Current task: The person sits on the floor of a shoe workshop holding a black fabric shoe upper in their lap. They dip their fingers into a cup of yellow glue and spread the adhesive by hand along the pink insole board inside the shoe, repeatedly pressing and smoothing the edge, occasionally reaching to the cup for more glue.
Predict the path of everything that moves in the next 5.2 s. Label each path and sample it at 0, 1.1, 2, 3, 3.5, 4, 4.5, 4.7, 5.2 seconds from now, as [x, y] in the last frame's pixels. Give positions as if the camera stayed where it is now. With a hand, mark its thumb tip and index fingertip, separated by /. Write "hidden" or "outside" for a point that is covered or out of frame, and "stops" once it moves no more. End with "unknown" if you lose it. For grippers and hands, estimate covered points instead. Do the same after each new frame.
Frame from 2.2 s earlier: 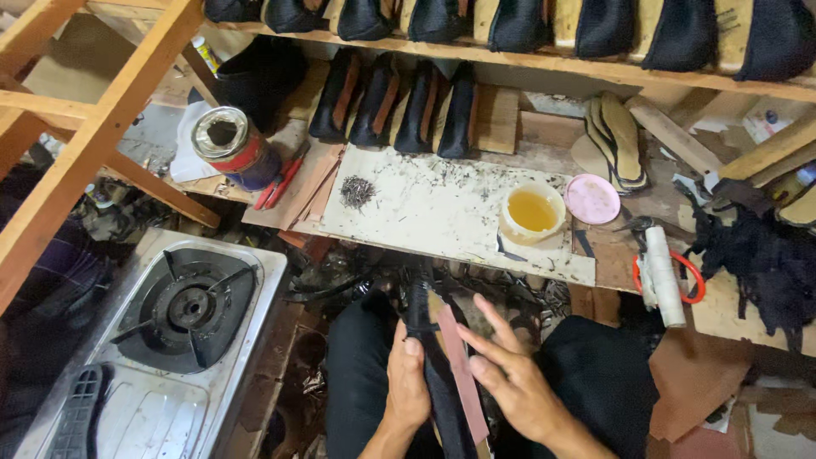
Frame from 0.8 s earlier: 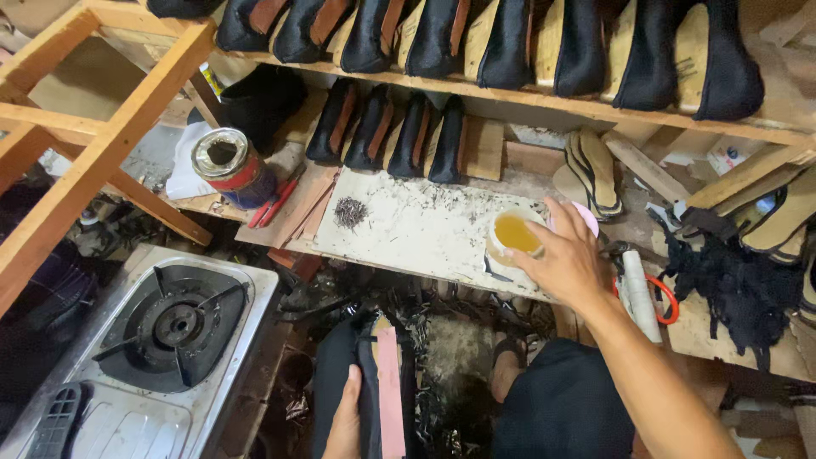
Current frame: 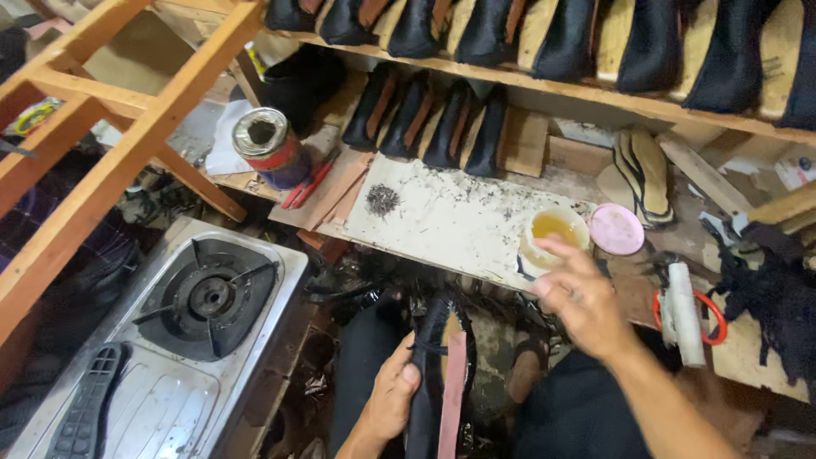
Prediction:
black shoe upper on a last with pink insole strip: [441, 382] [435, 388] [457, 396] [463, 396] [429, 371] [449, 382] [459, 384] [458, 384] [441, 383]
left hand: [413, 367]/[430, 330] [401, 348]/[422, 328] [441, 368]/[464, 331] [447, 379]/[463, 331] [395, 328]/[425, 320] [424, 348]/[432, 317] [440, 350]/[453, 319] [439, 347]/[456, 321] [410, 345]/[435, 337]
right hand: [538, 291]/[533, 291] [530, 263]/[550, 228] [487, 358]/[472, 333] [497, 339]/[488, 316] [521, 275]/[531, 254] [530, 286]/[530, 285] [476, 353]/[460, 325] [477, 355]/[459, 332] [531, 265]/[549, 235]

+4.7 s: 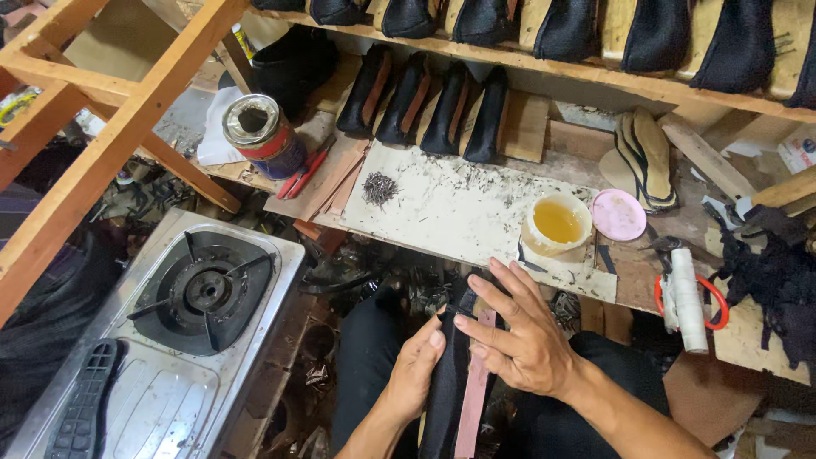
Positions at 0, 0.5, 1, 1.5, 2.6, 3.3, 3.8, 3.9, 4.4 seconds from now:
black shoe upper on a last with pink insole strip: [459, 372] [442, 371] [451, 371] [458, 376] [464, 382] [439, 361] [466, 354] stops
left hand: [439, 335]/[457, 309] [411, 334]/[435, 325] [429, 351]/[446, 323] [442, 360]/[458, 326] [453, 358]/[466, 324] [409, 355]/[422, 328] [444, 349]/[449, 313] [449, 353]/[455, 314] [447, 357]/[456, 319]
right hand: [479, 343]/[460, 320] [532, 251]/[550, 220] [515, 333]/[506, 316] [491, 362]/[471, 343] [498, 347]/[486, 327] [538, 248]/[557, 222] [489, 380]/[476, 351] [490, 367]/[476, 340] [492, 371]/[476, 353]

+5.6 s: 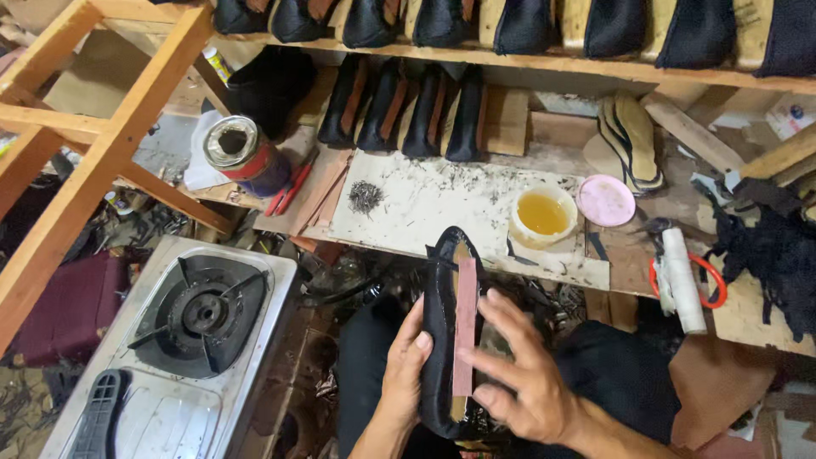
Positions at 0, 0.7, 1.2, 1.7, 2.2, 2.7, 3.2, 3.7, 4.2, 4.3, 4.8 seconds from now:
black shoe upper on a last with pink insole strip: [451, 331] [454, 333] [440, 333] [458, 316] [461, 320] [458, 332] [446, 326] [462, 323] [463, 323] [464, 323] [460, 329]
left hand: [426, 334]/[431, 297] [428, 334]/[432, 299] [414, 331]/[419, 300] [432, 320]/[436, 283] [436, 316]/[446, 283] [431, 319]/[451, 295] [418, 315]/[438, 297] [435, 309]/[457, 289] [439, 312]/[454, 287] [440, 313]/[452, 286] [434, 321]/[449, 287]
right hand: [483, 373]/[469, 343] [481, 378]/[469, 355] [525, 243]/[544, 225] [472, 396]/[453, 364] [473, 416]/[452, 393] [472, 416]/[460, 392] [538, 235]/[549, 227] [469, 426]/[448, 390] [474, 425]/[456, 393] [473, 422]/[453, 390] [481, 404]/[468, 366]

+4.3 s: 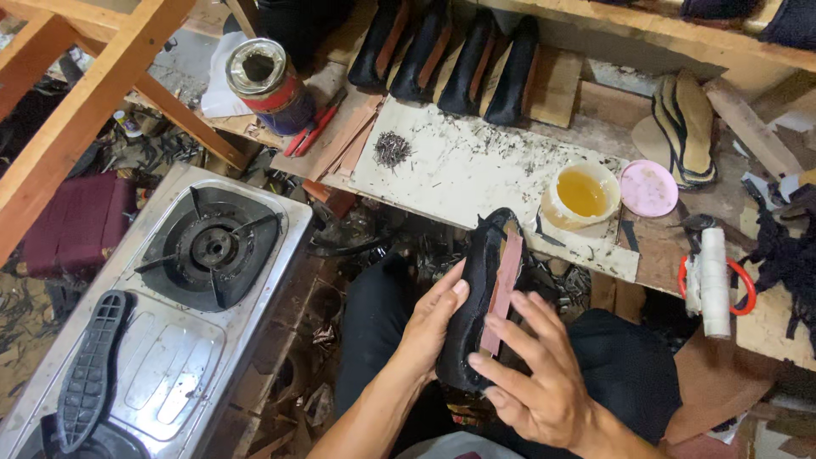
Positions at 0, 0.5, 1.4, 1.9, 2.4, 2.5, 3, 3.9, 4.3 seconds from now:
black shoe upper on a last with pink insole strip: [485, 298] [482, 304] [444, 341] [453, 336] [460, 341] [458, 341] [453, 336] [465, 340] [468, 341]
left hand: [462, 285]/[476, 259] [458, 292]/[474, 260] [404, 318]/[456, 297] [428, 322]/[450, 284] [439, 331]/[459, 288] [437, 328]/[455, 287] [427, 324]/[448, 286] [443, 327]/[461, 288] [447, 334]/[466, 291]
right hand: [489, 399]/[472, 365] [499, 382]/[491, 344] [548, 239]/[568, 205] [551, 258]/[540, 251] [511, 298]/[511, 266] [517, 294]/[516, 272] [566, 211]/[583, 198] [505, 301]/[503, 271] [519, 296]/[514, 270]

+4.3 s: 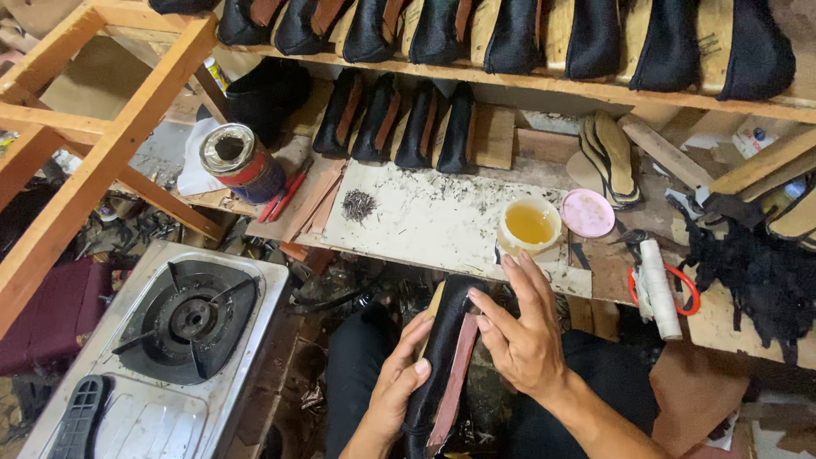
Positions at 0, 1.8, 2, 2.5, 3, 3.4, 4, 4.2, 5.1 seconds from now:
black shoe upper on a last with pink insole strip: [442, 370] [377, 315] [360, 358] [370, 379] [449, 380] [458, 381] [463, 383] [463, 380] [449, 379]
left hand: [421, 365]/[436, 323] [369, 340]/[383, 315] [340, 359]/[356, 329] [342, 377]/[358, 343] [423, 378]/[431, 333] [434, 377]/[443, 333] [435, 379]/[447, 336] [434, 374]/[445, 334] [419, 375]/[430, 330]
right hand: [479, 318]/[471, 295] outside [654, 383]/[661, 352] [524, 269]/[539, 243] [497, 356]/[488, 323] [489, 350]/[474, 321] [492, 340]/[480, 315] [489, 346]/[476, 321] [482, 388]/[468, 354]

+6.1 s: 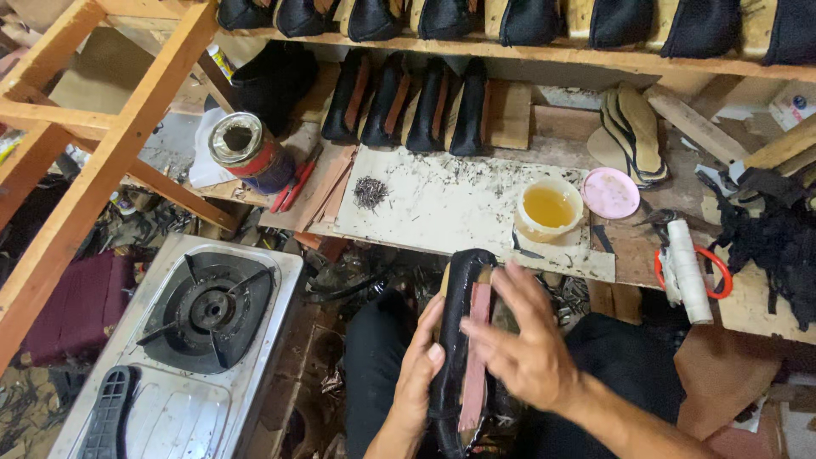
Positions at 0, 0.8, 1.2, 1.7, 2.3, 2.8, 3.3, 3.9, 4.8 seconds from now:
black shoe upper on a last with pink insole strip: [464, 352] [440, 342] [443, 341] [464, 338] [472, 349] [454, 343] [444, 336] [465, 330] [450, 343]
left hand: [435, 348]/[446, 301] [401, 332]/[426, 300] [407, 335]/[425, 299] [430, 335]/[446, 295] [437, 352]/[459, 305] [420, 338]/[443, 299] [405, 329]/[431, 293] [430, 322]/[456, 282] [414, 330]/[441, 302]
right hand: [481, 346]/[467, 326] [505, 268]/[512, 248] [535, 230]/[540, 224] [467, 368]/[451, 339] [492, 326]/[478, 306] [491, 328]/[482, 306] [534, 225]/[544, 221] [468, 387]/[447, 363] [533, 225]/[550, 210]

